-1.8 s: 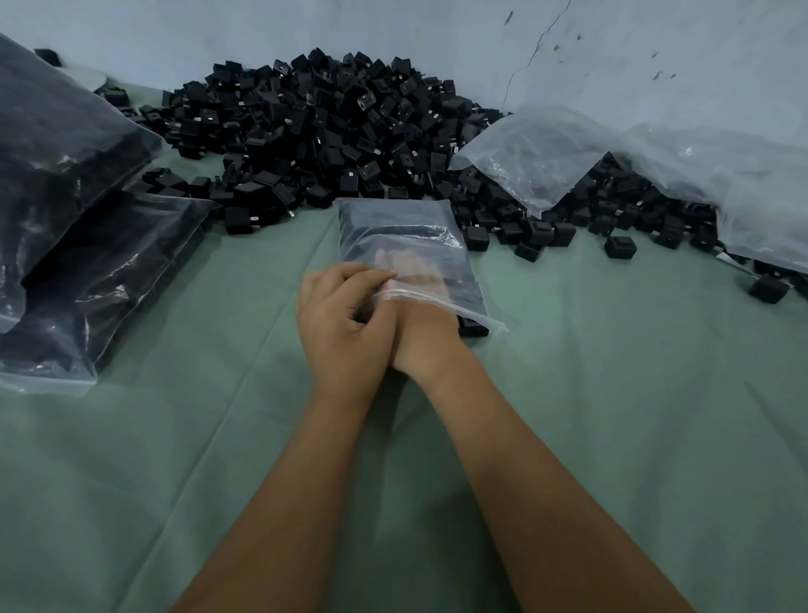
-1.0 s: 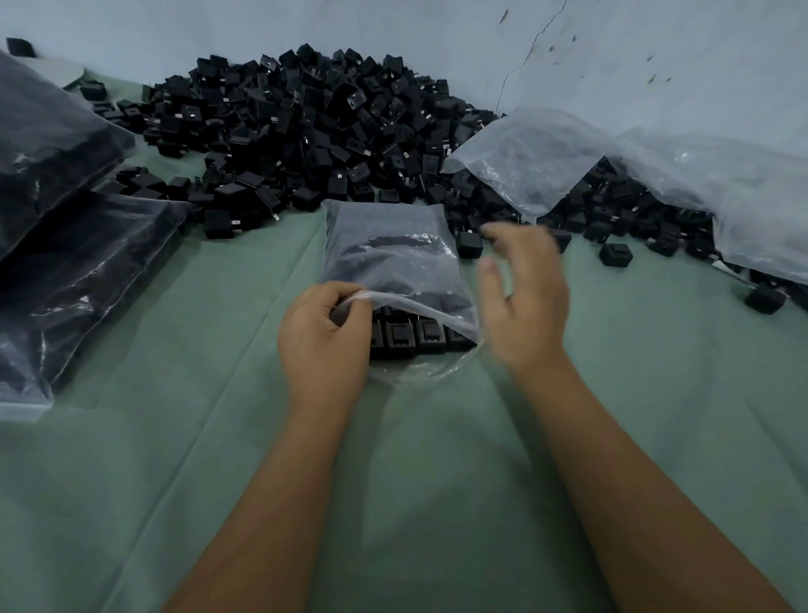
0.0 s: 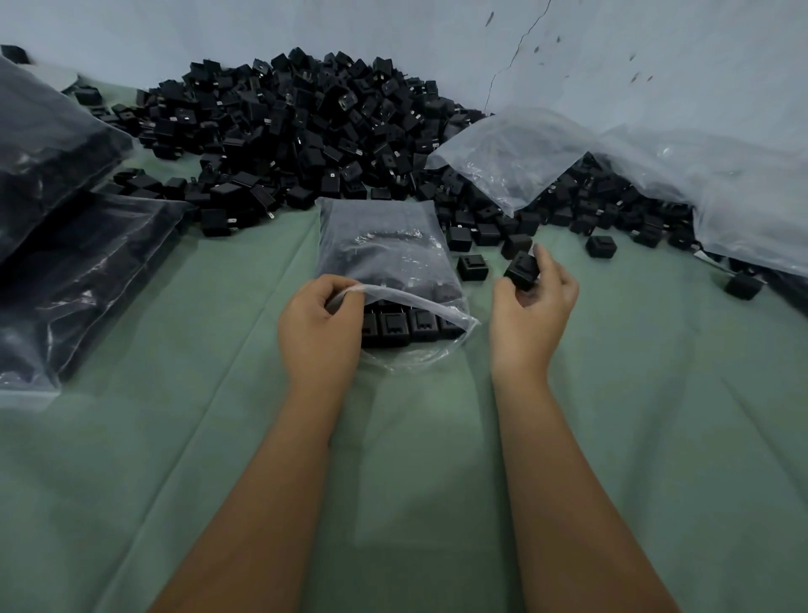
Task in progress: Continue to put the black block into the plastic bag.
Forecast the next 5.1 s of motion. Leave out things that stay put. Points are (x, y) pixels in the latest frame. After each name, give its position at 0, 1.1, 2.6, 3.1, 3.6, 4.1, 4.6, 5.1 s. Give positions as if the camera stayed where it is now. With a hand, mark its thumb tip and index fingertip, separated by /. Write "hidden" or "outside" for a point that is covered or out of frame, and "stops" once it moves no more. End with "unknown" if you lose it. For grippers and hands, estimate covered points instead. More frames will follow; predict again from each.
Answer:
black plug block: (472, 267) (472, 267) (472, 267) (472, 267) (472, 276) (468, 275) (464, 307) (385, 307)
left hand: (354, 291)/(368, 291) (363, 288)/(366, 273) (362, 297)/(372, 272) (362, 286)/(368, 278) (366, 288)/(375, 282) (365, 289)/(372, 285) (367, 291)/(373, 285) (364, 287)/(373, 270)
right hand: (504, 276)/(533, 243) (382, 342)/(386, 303) (360, 307)/(352, 312) (484, 270)/(461, 258) (498, 292)/(490, 263) (490, 290)/(472, 276) (501, 310)/(483, 310) (386, 349)/(390, 321)

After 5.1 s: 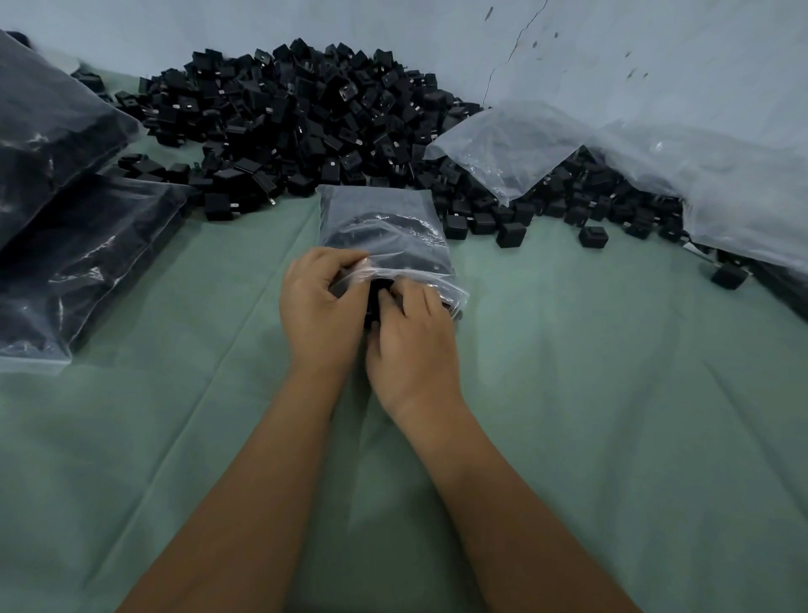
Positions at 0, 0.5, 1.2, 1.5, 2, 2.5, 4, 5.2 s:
black plug block: (510, 234) (510, 234) (510, 234) (510, 234) (505, 233) (492, 248) hidden hidden
left hand: (362, 267)/(371, 251) (365, 264)/(370, 246) (365, 269)/(370, 245) (364, 271)/(373, 249) (365, 275)/(373, 274) (363, 271)/(373, 274) (367, 260)/(372, 242) (385, 277)/(389, 265)
right hand: (383, 328)/(387, 302) (363, 317)/(365, 273) (362, 281)/(367, 294) (363, 297)/(353, 271) (494, 240)/(504, 196) (477, 273)/(470, 266) (405, 319)/(395, 285) unknown

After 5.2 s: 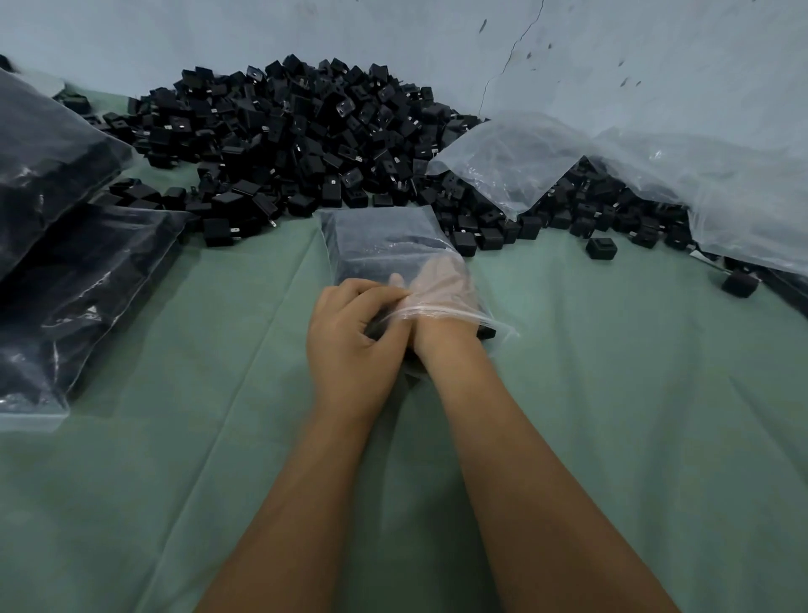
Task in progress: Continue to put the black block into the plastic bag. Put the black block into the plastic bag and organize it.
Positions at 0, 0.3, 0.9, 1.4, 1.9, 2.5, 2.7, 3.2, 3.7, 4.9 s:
clear zip bag of black blocks: (395, 265) (396, 266) (401, 278) (405, 275) (410, 293) (411, 296) (411, 297) (405, 278) (401, 294) (401, 288)
black plug block: (490, 239) (490, 239) (490, 239) (476, 226) (516, 308) (501, 313) (526, 298) (416, 323) hidden hidden
black plug block: (463, 243) (463, 243) (463, 243) (468, 246) (498, 310) (486, 284) stops
left hand: (402, 306)/(407, 293) (380, 297)/(389, 268) (416, 322)/(403, 288) (442, 329)/(419, 278) (407, 320)/(403, 284) (390, 304)/(390, 296) (390, 297)/(392, 304) (393, 292)/(401, 289) (285, 263)/(300, 235) (349, 268)/(356, 258)

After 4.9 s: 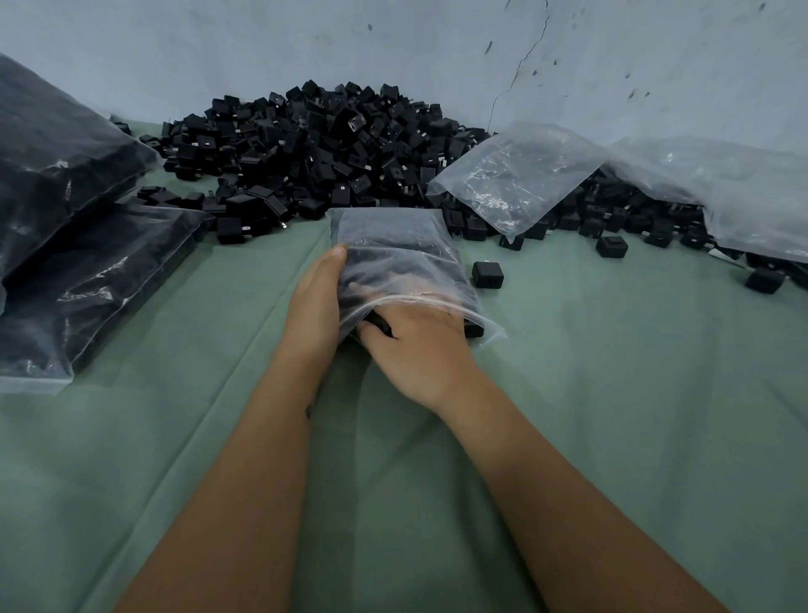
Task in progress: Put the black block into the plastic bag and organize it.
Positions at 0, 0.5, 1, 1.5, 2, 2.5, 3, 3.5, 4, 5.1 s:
black plug block: (487, 274) (487, 274) (487, 274) (487, 274) (484, 274) (521, 271) (389, 294) (406, 300) (404, 287) hidden
left hand: (345, 248)/(355, 245) (322, 246)/(346, 245) (319, 245)/(342, 239) (345, 259)/(372, 260) (375, 278)/(385, 270) (401, 314)/(402, 280) (378, 275)/(375, 254) (375, 269)/(387, 263) (384, 270)/(392, 264) (377, 283)/(359, 314)
right hand: (362, 315)/(359, 323) (353, 306)/(335, 301) (351, 298)/(338, 294) (379, 317)/(379, 329) (478, 286)/(472, 257) (511, 280)/(529, 246) (414, 329)/(401, 312) (381, 322)/(389, 291) (376, 317)/(379, 277) (507, 238)/(496, 243)

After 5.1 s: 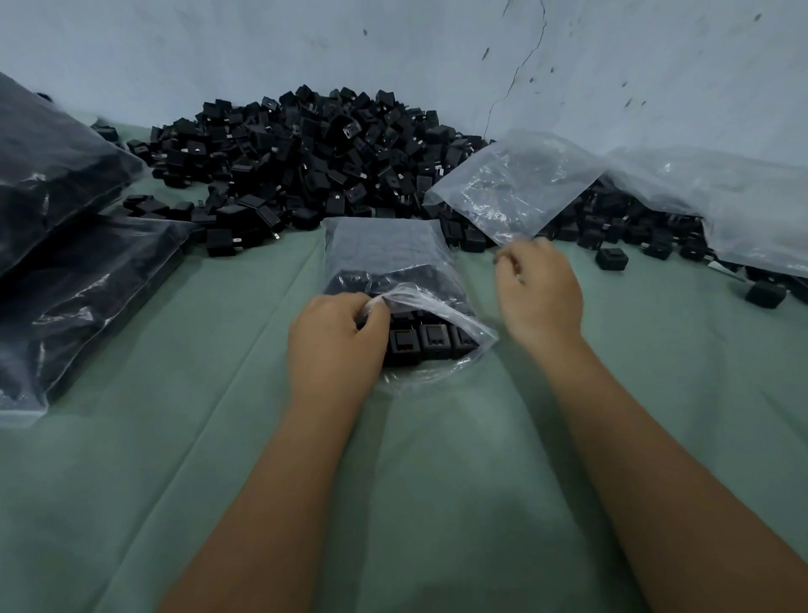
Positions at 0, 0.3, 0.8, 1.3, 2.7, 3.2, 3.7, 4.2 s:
black plug block: (520, 254) (521, 253) (509, 277) (408, 323) (413, 313) hidden hidden hidden
left hand: (373, 303)/(355, 336) (376, 305)/(360, 337) (379, 299)/(371, 331) (376, 286)/(382, 271) (375, 308)/(377, 325) (376, 308)/(378, 325) (382, 346)/(387, 346) (386, 360)/(384, 335)
right hand: (508, 254)/(496, 258) (487, 263)/(488, 244) (502, 275)/(521, 265) (395, 348)/(414, 316) (378, 335)/(389, 302) (368, 336)/(389, 298) (524, 353)/(507, 328) (495, 352)/(495, 353)

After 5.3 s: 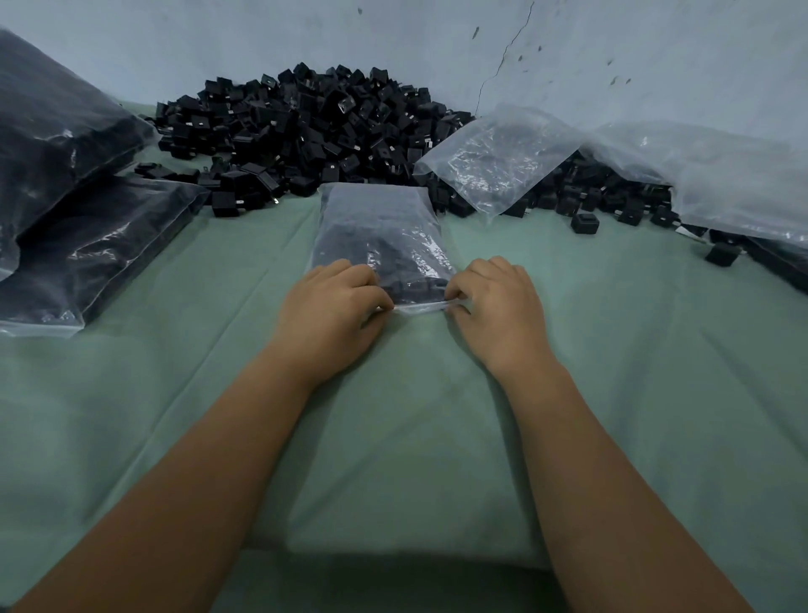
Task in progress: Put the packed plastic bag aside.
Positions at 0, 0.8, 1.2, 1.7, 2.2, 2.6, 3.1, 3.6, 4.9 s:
left hand: (379, 315)/(383, 309) (347, 315)/(356, 305) (350, 312)/(346, 307) (359, 319)/(358, 318) (362, 316)/(352, 313) (366, 313)/(357, 306) (365, 307)/(351, 300) (359, 315)/(349, 309) (349, 303)/(346, 303)
right hand: (455, 310)/(455, 304) (463, 293)/(467, 291) (461, 293)/(465, 292) (446, 302)/(447, 298) (430, 310)/(425, 295) (406, 313)/(406, 300) (416, 304)/(421, 295) (410, 310)/(408, 299) (453, 299)/(448, 295)

